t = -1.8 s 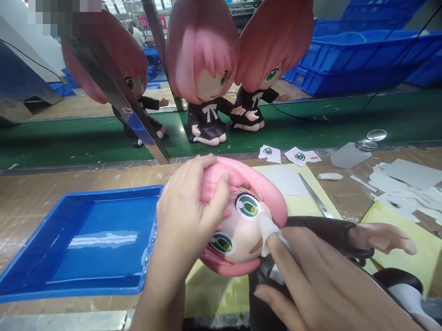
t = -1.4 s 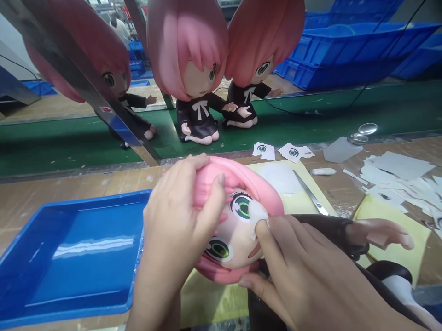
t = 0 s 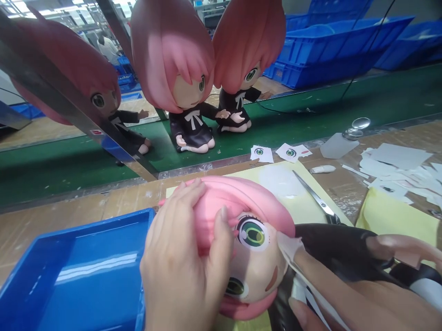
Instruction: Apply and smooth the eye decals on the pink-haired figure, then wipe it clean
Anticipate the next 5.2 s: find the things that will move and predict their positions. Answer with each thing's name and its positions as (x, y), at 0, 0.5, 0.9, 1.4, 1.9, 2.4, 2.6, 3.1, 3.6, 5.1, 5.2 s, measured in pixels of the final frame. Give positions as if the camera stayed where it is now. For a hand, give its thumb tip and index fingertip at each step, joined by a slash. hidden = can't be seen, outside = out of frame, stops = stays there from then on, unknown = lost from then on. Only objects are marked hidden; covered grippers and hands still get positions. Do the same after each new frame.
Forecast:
pink-haired figure in black dress: (285, 279) (282, 276) (278, 276) (280, 279) (287, 278) (288, 276) (291, 279) (287, 273) (305, 301) outside outside
white wiping cloth: (257, 223) (259, 226) (260, 230) (269, 265) (267, 222) (256, 235) (270, 263) (258, 218) hidden hidden hidden
left hand: (219, 213)/(208, 188) (219, 215)/(212, 190) (221, 213)/(210, 191) (221, 209)/(210, 190) (225, 203)/(214, 189) (225, 202)/(213, 187) (223, 203)/(212, 186) (223, 204)/(212, 186) (261, 226)/(246, 185) unknown

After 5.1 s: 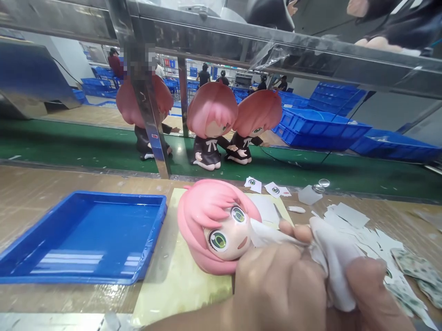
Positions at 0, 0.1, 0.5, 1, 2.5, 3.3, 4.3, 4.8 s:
pink-haired figure in black dress: (250, 250) (250, 250) (248, 246) (244, 240) (248, 232) (248, 236) (249, 231) (255, 233)
white wiping cloth: (325, 253) (320, 239) (248, 213) (241, 214) (245, 210) (249, 212) (251, 218) (256, 230)
left hand: (303, 264)/(316, 283) (310, 273)/(322, 291) (213, 200)/(207, 186) (218, 199)/(212, 189) (223, 205)/(211, 190) (220, 208)/(210, 191) (217, 206)/(209, 192) (217, 205)/(210, 191)

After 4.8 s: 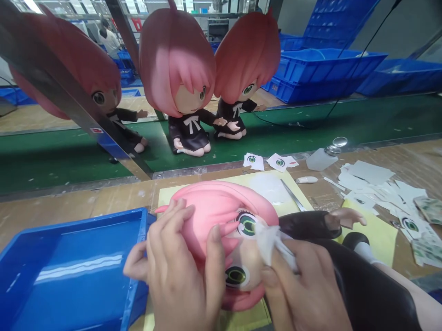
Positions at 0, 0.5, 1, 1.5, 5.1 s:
pink-haired figure in black dress: (275, 262) (278, 265) (270, 261) (276, 268) (242, 290)
white wiping cloth: (272, 242) (288, 248) (251, 234) (285, 245) (322, 251)
left hand: (207, 229)/(192, 209) (209, 227)/(195, 210) (210, 229)/(194, 213) (208, 227)/(194, 213) outside
right hand: (269, 268)/(261, 246) (281, 274)/(273, 247) (236, 278)/(238, 233) (262, 283)/(261, 242) (320, 259)/(301, 244)

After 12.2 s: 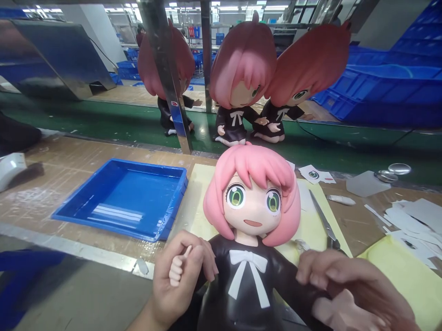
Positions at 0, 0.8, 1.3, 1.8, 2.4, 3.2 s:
pink-haired figure in black dress: (247, 240) (245, 235) (246, 235) (246, 235) (234, 230) (229, 230)

